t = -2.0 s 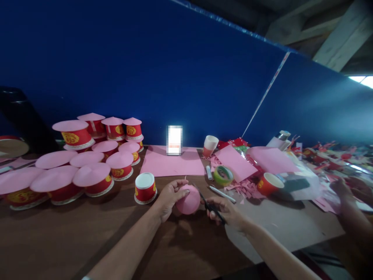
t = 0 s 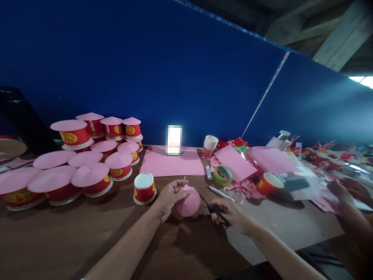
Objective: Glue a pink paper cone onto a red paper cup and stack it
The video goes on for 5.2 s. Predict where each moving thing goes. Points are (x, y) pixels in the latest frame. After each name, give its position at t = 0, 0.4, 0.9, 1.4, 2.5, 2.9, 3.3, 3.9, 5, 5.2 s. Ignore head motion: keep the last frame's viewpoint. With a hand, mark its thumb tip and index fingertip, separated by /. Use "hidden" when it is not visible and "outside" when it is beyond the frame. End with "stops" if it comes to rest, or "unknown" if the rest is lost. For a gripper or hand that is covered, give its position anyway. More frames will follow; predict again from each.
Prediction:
pink paper cone: (188, 201) (189, 202) (189, 204) (189, 205) (189, 198) (189, 196) (189, 195) (192, 206) (158, 172) (150, 174)
black-handled scissors: (211, 209) (213, 210) (215, 211) (217, 213) (208, 199) (207, 196) (203, 188) hidden (201, 190) (201, 190)
red paper cup with white base: (145, 189) (145, 189) (145, 189) (145, 189) (145, 189) (145, 189) (145, 189) (145, 189) (144, 188) (148, 196)
left hand: (191, 191)/(187, 183) (192, 193)/(188, 183) (193, 195)/(189, 184) (194, 196)/(190, 184) (187, 188)/(185, 180) (188, 189)/(185, 180) (185, 187)/(183, 180) (192, 194)/(190, 185) (148, 190)/(133, 169) (149, 202)/(136, 174)
right hand: (211, 216)/(204, 207) (213, 217)/(206, 209) (215, 218)/(209, 212) (216, 219)/(210, 214) (209, 209)/(207, 199) (209, 205)/(203, 192) (206, 195)/(202, 196) (193, 194)/(192, 186) (164, 166)/(167, 159) (155, 177)/(158, 166)

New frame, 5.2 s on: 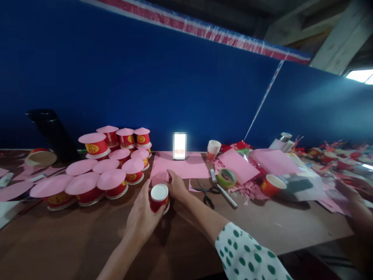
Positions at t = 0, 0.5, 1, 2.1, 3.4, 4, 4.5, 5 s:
red paper cup with white base: (160, 198) (182, 202) (186, 195) (182, 191) (186, 191) stops
white and blue glue tube: (213, 176) (213, 176) (213, 176) (204, 177) (198, 192) (187, 193) stops
left hand: (161, 202)/(149, 178) (183, 210)/(178, 186) (193, 204)/(181, 175) (186, 197)/(179, 181) (189, 201)/(184, 186) (188, 193)/(186, 192) (189, 193)/(188, 195) (190, 193)/(187, 196)

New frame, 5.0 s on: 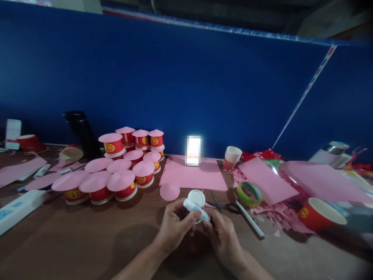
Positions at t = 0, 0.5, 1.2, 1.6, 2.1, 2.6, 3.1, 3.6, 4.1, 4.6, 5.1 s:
white and blue glue tube: (197, 211) (197, 211) (226, 196) (222, 205) (220, 204) stops
left hand: (201, 211)/(197, 213) (201, 211)/(198, 214) (199, 215)/(186, 187) (201, 212)/(196, 193) (202, 213)/(197, 193) (204, 212)/(198, 193) (202, 211)/(195, 192) stops
right hand: (206, 222)/(200, 215) (205, 224)/(200, 213) (225, 197)/(227, 194) (221, 207)/(222, 203) (219, 207)/(220, 203) (216, 207)/(217, 204) stops

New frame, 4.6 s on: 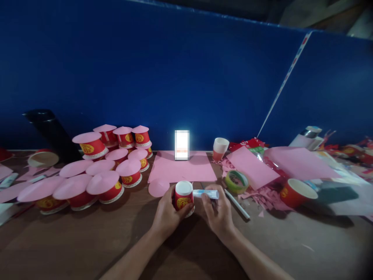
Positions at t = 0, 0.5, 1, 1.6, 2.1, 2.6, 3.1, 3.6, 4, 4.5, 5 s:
white and blue glue tube: (206, 194) (206, 195) (201, 197) (200, 200) (199, 203) (199, 200) (208, 192) (210, 190) (210, 189) (209, 191) (209, 195)
left hand: (191, 203)/(184, 188) (191, 202)/(183, 187) (190, 202)/(181, 186) (190, 202)/(180, 186) (190, 201)/(179, 187) (190, 201)/(180, 186) (191, 205)/(178, 183) (196, 214)/(184, 190) (195, 215)/(185, 191) (191, 211)/(191, 193) (191, 210)/(190, 193)
right hand: (205, 195)/(206, 194) (203, 197)/(205, 196) (200, 199)/(201, 197) (198, 202)/(200, 199) (197, 204)/(197, 202) (198, 203)/(199, 199) (208, 194)/(209, 193) (210, 190)/(211, 188) (211, 188)/(211, 190) (208, 192)/(209, 192) (207, 194)/(209, 195)

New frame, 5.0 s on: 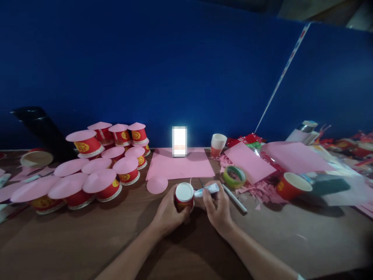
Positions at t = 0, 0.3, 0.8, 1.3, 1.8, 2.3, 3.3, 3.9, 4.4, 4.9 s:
white and blue glue tube: (206, 191) (205, 192) (204, 193) (206, 191) (205, 194) (204, 198) (204, 189) (203, 194) (203, 197) (198, 207)
left hand: (189, 206)/(188, 189) (190, 203)/(188, 190) (190, 200)/(186, 188) (191, 201)/(183, 189) (190, 200)/(181, 188) (190, 201)/(179, 190) (188, 201)/(181, 190) (190, 198)/(179, 190) stops
right hand: (205, 189)/(206, 190) (203, 193)/(206, 193) (202, 196)/(205, 195) (204, 193)/(207, 193) (203, 195)/(206, 196) (201, 198)/(205, 198) (205, 188)/(206, 190) (200, 194)/(204, 195) (200, 199)/(203, 197) (194, 207)/(193, 201)

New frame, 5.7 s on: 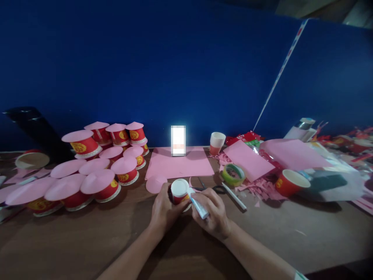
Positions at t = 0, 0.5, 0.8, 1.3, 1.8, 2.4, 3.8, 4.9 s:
red paper cup with white base: (180, 193) (180, 194) (180, 193) (180, 193) (180, 193) (180, 193) (187, 204) (187, 204)
white and blue glue tube: (199, 206) (197, 209) (200, 204) (199, 203) (201, 194) (207, 180) (206, 186) (206, 186)
left hand: (188, 197)/(176, 191) (188, 199)/(177, 190) (189, 198)/(177, 188) (189, 198)/(178, 187) (189, 198)/(179, 189) (186, 197)/(179, 181) (159, 190)/(160, 179) unknown
right hand: (196, 206)/(191, 197) (195, 210)/(188, 202) (198, 206)/(193, 197) (197, 205)/(191, 197) (199, 196)/(196, 191) (206, 183)/(207, 178) unknown

